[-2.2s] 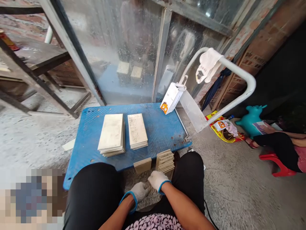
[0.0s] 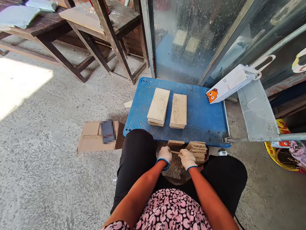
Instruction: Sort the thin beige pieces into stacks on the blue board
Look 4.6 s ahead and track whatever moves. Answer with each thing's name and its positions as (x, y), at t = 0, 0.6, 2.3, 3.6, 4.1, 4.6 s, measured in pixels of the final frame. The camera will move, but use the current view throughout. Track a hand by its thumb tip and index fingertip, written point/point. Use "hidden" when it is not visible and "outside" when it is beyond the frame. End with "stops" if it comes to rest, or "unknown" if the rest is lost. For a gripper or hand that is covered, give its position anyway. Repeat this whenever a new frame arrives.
thin beige wooden sheet: (175, 153) (181, 155) (179, 108) (179, 105) stops
left hand: (169, 154)/(170, 151) (178, 147)/(179, 147) unknown
right hand: (179, 156)/(179, 157) (191, 147)/(194, 150) (185, 109)/(184, 110) (184, 113)/(184, 115) (182, 114)/(184, 115) (194, 123)/(194, 123)

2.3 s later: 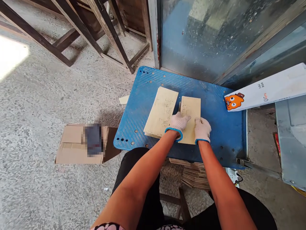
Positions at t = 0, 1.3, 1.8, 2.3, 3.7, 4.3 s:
thin beige wooden sheet: (179, 162) (179, 162) (179, 162) (179, 162) (178, 166) (190, 168)
right hand: (197, 119)/(195, 119) (194, 124)/(193, 124) (192, 125)/(193, 124) (207, 142)/(206, 138) (184, 176)/(181, 172) (203, 166)/(202, 164)

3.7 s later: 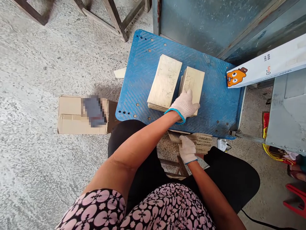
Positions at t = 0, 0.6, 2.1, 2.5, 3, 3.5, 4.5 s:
thin beige wooden sheet: (177, 137) (190, 134) (196, 90) (192, 89) stops
dark-speckled beige wooden sheet: hidden hidden (180, 130) (180, 130) (180, 130) (180, 130) (192, 130)
left hand: (198, 106)/(192, 95) (197, 117)/(191, 120) (196, 88)/(188, 85) (195, 88)/(185, 83) (197, 87)/(183, 78) (198, 89)/(188, 75) (202, 106)/(195, 109)
right hand: (182, 144)/(180, 142) (202, 132)/(200, 131) unknown

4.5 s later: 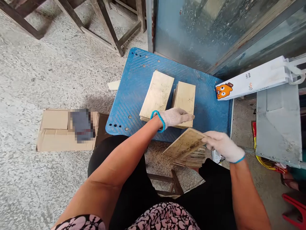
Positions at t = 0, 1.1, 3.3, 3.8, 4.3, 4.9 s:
dark-speckled beige wooden sheet: (185, 144) (191, 106) (185, 103) stops
left hand: (194, 120)/(187, 123) (191, 104)/(182, 100) (188, 108)/(176, 103) (205, 121)/(198, 103) (207, 131)/(203, 116) (207, 151)/(205, 139)
right hand: (203, 139)/(200, 141) (202, 101)/(199, 99) unknown

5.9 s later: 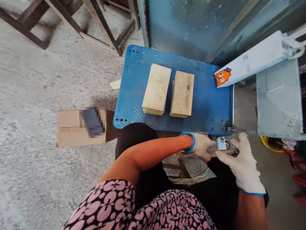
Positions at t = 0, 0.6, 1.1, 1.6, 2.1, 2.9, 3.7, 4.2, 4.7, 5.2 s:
narrow beige wooden sheet: (220, 153) (213, 121) (207, 113) (203, 100) (198, 97) (198, 101) stops
narrow beige wooden sheet: hidden hidden hidden hidden hidden hidden hidden (197, 151) (220, 155) (208, 125)
left hand: (211, 162)/(214, 150) (204, 115)/(204, 117) (203, 108)/(201, 112) (194, 138)/(192, 134) (186, 139)/(184, 139) (190, 140)/(190, 141) (189, 137)/(189, 138) (190, 137)/(190, 139) (201, 161)/(203, 155) (207, 128)/(205, 132)
right hand: (217, 151)/(243, 135) (207, 132)/(232, 124) (193, 126)/(212, 115) (194, 110)/(210, 104) (190, 107)/(205, 101) unknown

